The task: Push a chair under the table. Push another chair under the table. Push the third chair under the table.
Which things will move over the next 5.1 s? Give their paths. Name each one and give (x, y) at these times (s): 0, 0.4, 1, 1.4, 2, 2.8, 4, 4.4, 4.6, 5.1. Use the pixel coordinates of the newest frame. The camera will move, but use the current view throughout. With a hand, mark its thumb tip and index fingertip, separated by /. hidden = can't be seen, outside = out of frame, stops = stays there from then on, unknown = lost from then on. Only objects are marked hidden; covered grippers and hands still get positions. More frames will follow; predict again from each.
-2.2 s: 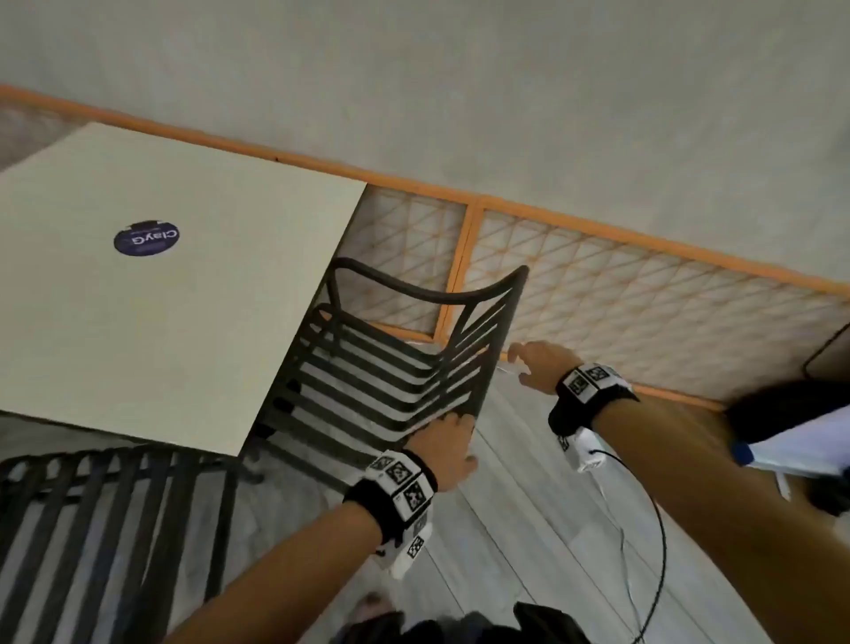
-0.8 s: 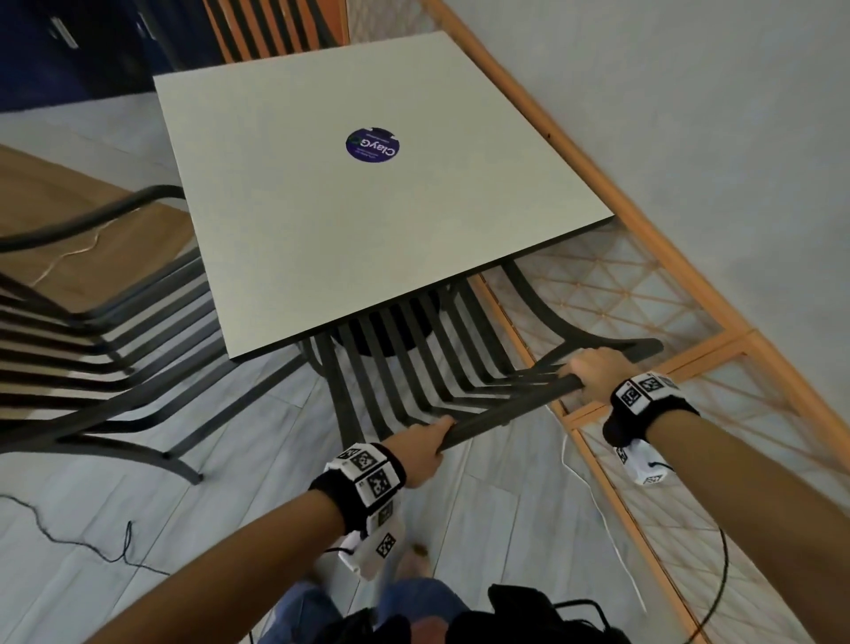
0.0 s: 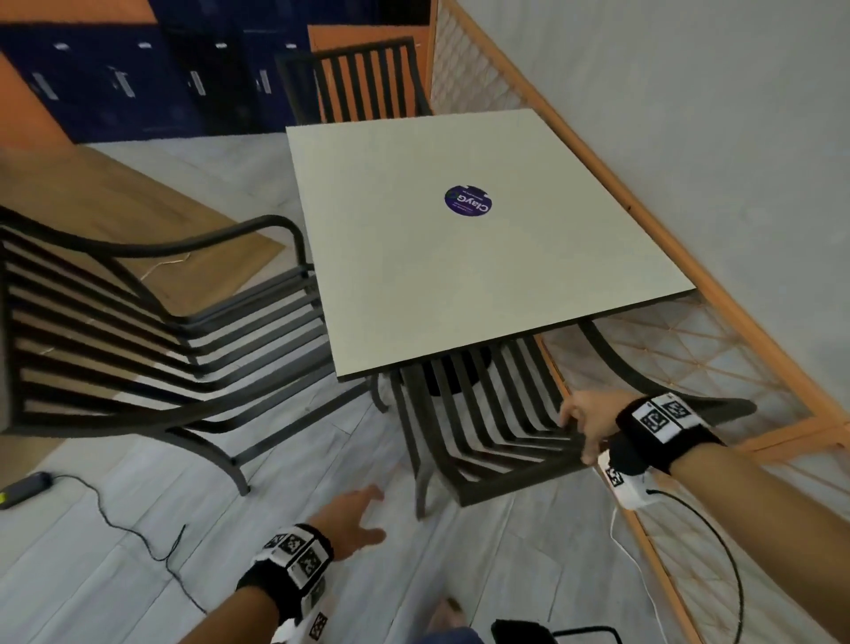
dark slatted armchair: (511, 418) (212, 302) stops
dark slatted armchair: (179, 343) (179, 343) (258, 350) (278, 352) (279, 371) (315, 339) (331, 352) stops
dark slatted armchair: (356, 86) (356, 86) (356, 86) (356, 86) (356, 86) (356, 86) (356, 86) (356, 86) (355, 81) (354, 68)

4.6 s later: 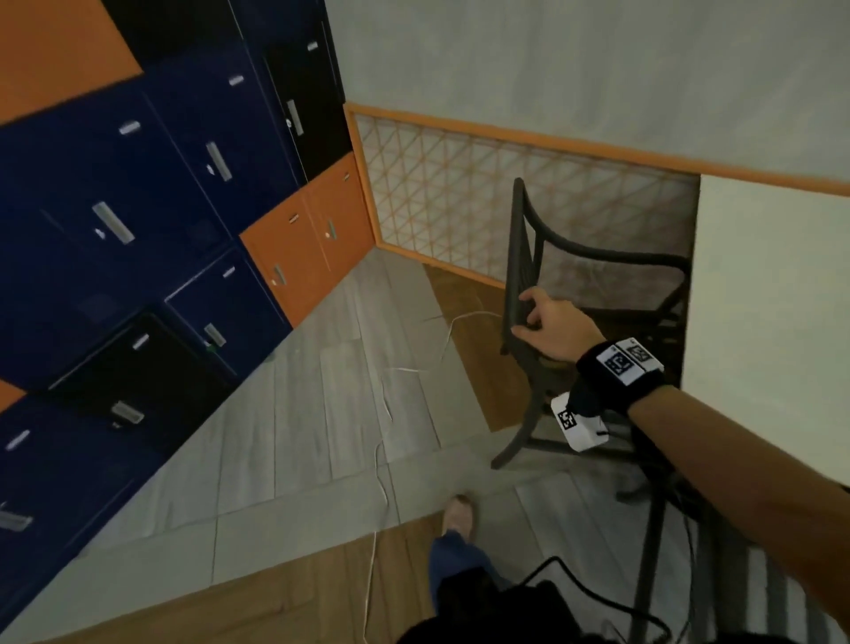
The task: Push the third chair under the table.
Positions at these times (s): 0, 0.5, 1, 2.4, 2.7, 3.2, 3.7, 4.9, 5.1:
dark slatted armchair: (573, 324) (566, 291) (560, 258) (605, 240) (593, 253) (601, 267) stops

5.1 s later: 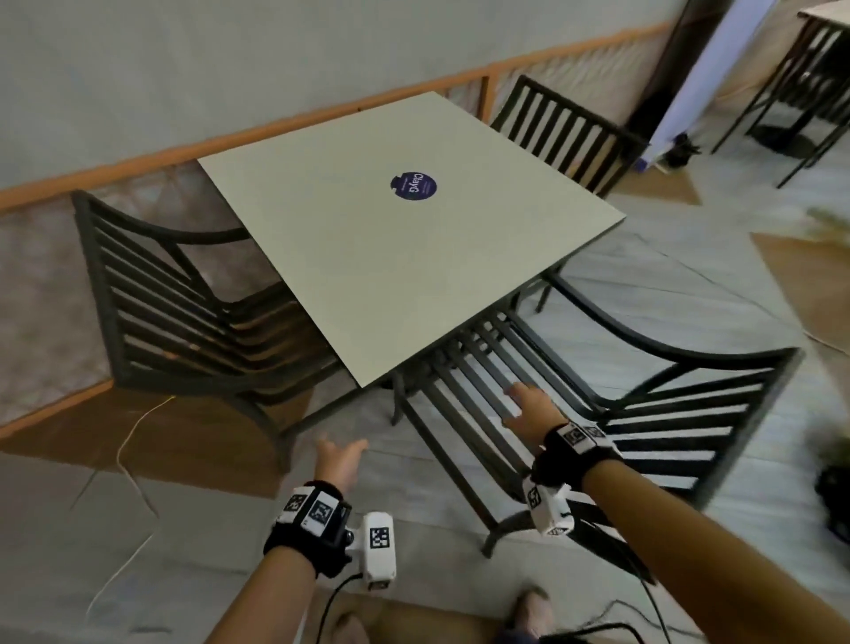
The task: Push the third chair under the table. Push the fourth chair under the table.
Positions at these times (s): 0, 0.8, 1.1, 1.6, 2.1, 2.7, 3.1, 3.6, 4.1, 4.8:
dark slatted armchair: (568, 146) (568, 146) (568, 146) (568, 146) (568, 146) (568, 146) (568, 146) (568, 146) (564, 152) (547, 166)
dark slatted armchair: (584, 418) (553, 436) (546, 437) (537, 438) (540, 437) (513, 415) stops
left hand: (366, 448)/(331, 439) (493, 430)/(484, 441) (490, 433)/(466, 432) (470, 443)/(449, 438) (485, 450)/(462, 455) (571, 368)/(538, 377) (682, 273)/(669, 260) (696, 196)/(680, 187) (614, 187)/(600, 181) (600, 199)/(592, 195)
right hand: (501, 420)/(507, 393) (620, 342)/(619, 329) (627, 342)/(628, 322) (626, 352)/(624, 343) (630, 350)/(629, 344) (653, 320)/(643, 310) (722, 242)/(708, 232) (699, 164)/(685, 155) (635, 132)/(627, 115) (611, 131)/(611, 131)

